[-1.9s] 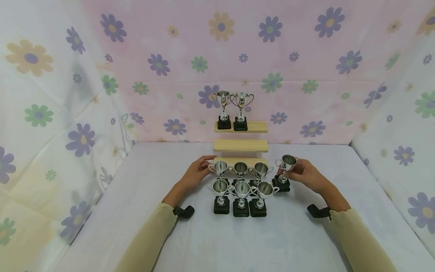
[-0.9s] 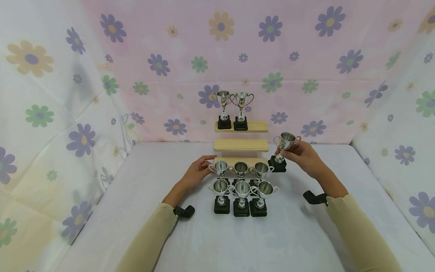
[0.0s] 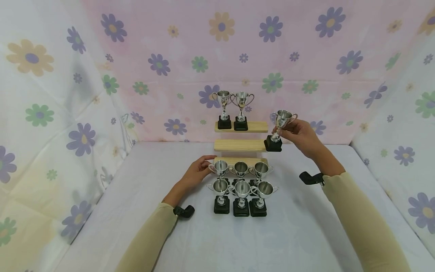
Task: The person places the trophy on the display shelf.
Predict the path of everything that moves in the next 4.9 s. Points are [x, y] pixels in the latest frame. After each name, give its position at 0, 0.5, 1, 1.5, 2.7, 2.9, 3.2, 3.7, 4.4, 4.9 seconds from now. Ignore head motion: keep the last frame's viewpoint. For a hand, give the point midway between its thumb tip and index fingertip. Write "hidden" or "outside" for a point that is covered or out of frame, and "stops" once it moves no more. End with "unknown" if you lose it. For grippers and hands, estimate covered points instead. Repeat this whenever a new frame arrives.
small silver trophy with black base: [278, 131] [273, 119] [269, 113] [264, 110] [260, 112] stops
right hand: [273, 131] [267, 118] [264, 112] [260, 110] [255, 112] [255, 112] [255, 112] [256, 111] [265, 117] [270, 131]

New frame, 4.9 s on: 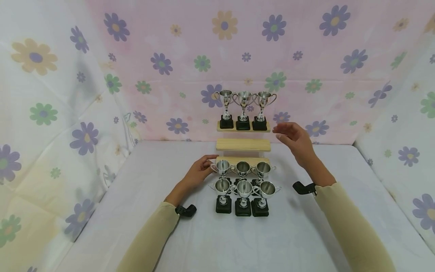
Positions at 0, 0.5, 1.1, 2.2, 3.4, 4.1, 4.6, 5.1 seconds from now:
small silver trophy with black base: [262, 176] [262, 176] [262, 176] [262, 176] [262, 176] [264, 175] [265, 172] [267, 167]
right hand: [272, 131] [270, 147] [268, 166] [257, 177] [255, 177] [258, 175] [259, 173] [262, 169]

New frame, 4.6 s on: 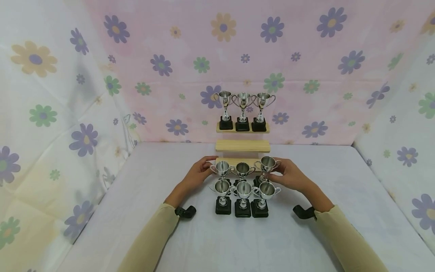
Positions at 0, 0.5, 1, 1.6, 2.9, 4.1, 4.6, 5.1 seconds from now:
small silver trophy with black base: [264, 173] [267, 168] [268, 158] [262, 143] [241, 133] [230, 134] [228, 133] [226, 132]
right hand: [259, 173] [261, 170] [261, 158] [258, 144] [238, 134] [227, 135] [224, 133] [222, 132]

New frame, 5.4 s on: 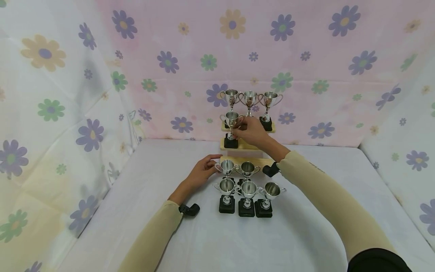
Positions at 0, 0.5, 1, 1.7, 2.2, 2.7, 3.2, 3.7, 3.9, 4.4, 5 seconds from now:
right hand: [227, 130] [227, 130] [227, 129] [236, 127] [246, 130] [258, 139] [268, 152] [270, 170] [270, 177] [266, 191] [260, 198]

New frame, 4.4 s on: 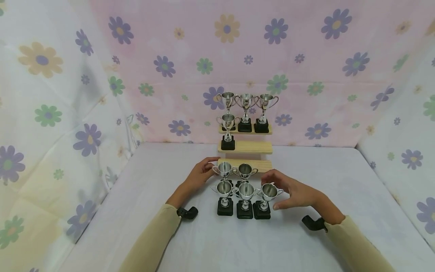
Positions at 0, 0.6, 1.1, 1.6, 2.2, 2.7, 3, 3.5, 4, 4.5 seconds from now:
small silver trophy with black base: [266, 201] [265, 201] [266, 201] [266, 201] [271, 197] [273, 193] [274, 190] [274, 184] [272, 172] [269, 158]
right hand: [263, 192] [258, 199] [257, 199] [258, 200] [263, 197] [265, 193] [266, 190] [266, 182] [267, 172] [264, 158]

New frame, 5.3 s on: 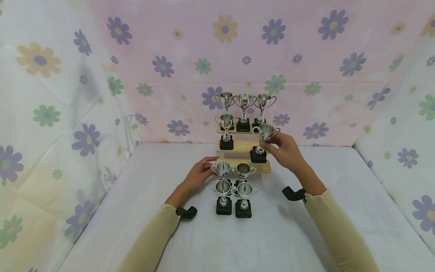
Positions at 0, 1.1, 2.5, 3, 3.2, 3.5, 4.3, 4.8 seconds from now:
small silver trophy with black base: [262, 144] [251, 134] [245, 134] stops
right hand: [257, 143] [246, 134] [241, 133] [239, 133] [239, 132] [239, 133] [245, 134] [251, 141]

